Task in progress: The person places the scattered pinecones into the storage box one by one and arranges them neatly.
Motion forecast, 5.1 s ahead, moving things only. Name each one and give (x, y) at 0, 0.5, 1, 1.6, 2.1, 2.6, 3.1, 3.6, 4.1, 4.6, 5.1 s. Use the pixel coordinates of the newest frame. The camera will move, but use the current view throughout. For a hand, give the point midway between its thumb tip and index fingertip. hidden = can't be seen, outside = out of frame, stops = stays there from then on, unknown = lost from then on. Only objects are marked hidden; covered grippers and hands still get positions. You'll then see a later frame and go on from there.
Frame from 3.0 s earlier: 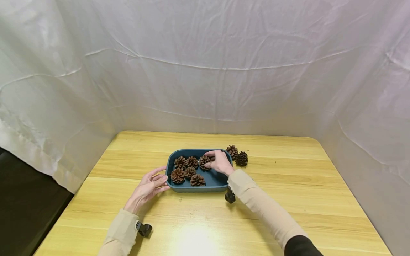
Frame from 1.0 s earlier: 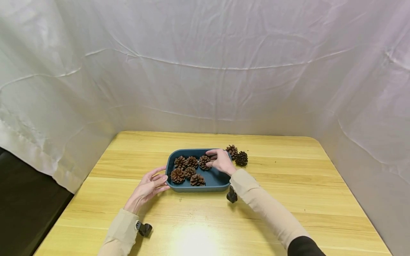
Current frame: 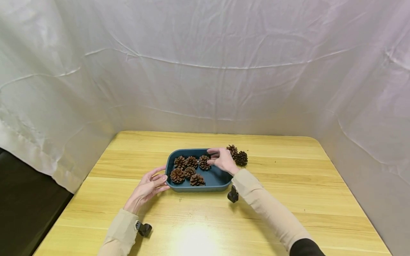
right hand: (208, 156) (210, 155) (217, 152) (241, 153) (251, 157) (251, 157) (250, 157) (248, 154) (247, 153) stops

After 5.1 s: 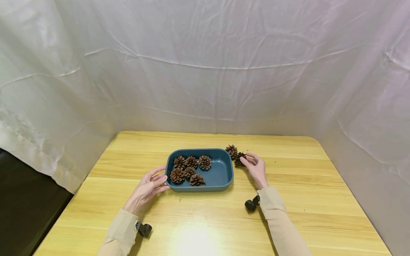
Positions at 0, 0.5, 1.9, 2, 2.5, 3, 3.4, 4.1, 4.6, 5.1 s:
dark brown pinecone: (240, 159) (240, 161) (243, 157) (243, 157) (244, 155) (241, 155) (237, 157) (230, 162) (226, 164) (223, 166)
right hand: (245, 155) (244, 158) (248, 155) (248, 155) (250, 153) (247, 153) (243, 155) (235, 158) (231, 160) (226, 163)

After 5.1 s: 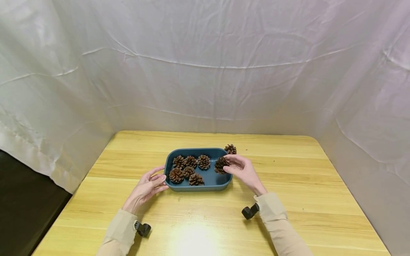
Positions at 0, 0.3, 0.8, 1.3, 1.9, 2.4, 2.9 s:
dark brown pinecone: (222, 166) (220, 167) (217, 168) (214, 170) (212, 170) (211, 171) hidden
right hand: (225, 162) (223, 164) (219, 166) (216, 168) (214, 169) (212, 170) unknown

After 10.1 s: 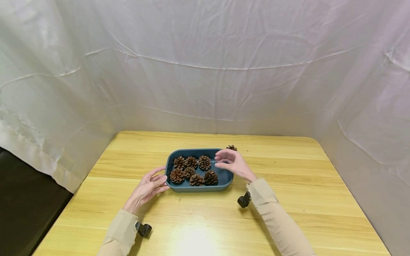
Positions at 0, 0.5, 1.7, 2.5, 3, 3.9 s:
brown pinecone: (231, 148) (231, 148) (231, 151) (232, 152) (239, 155) (242, 155)
right hand: (217, 160) (233, 151) (236, 149) (237, 150) (244, 153) (249, 153)

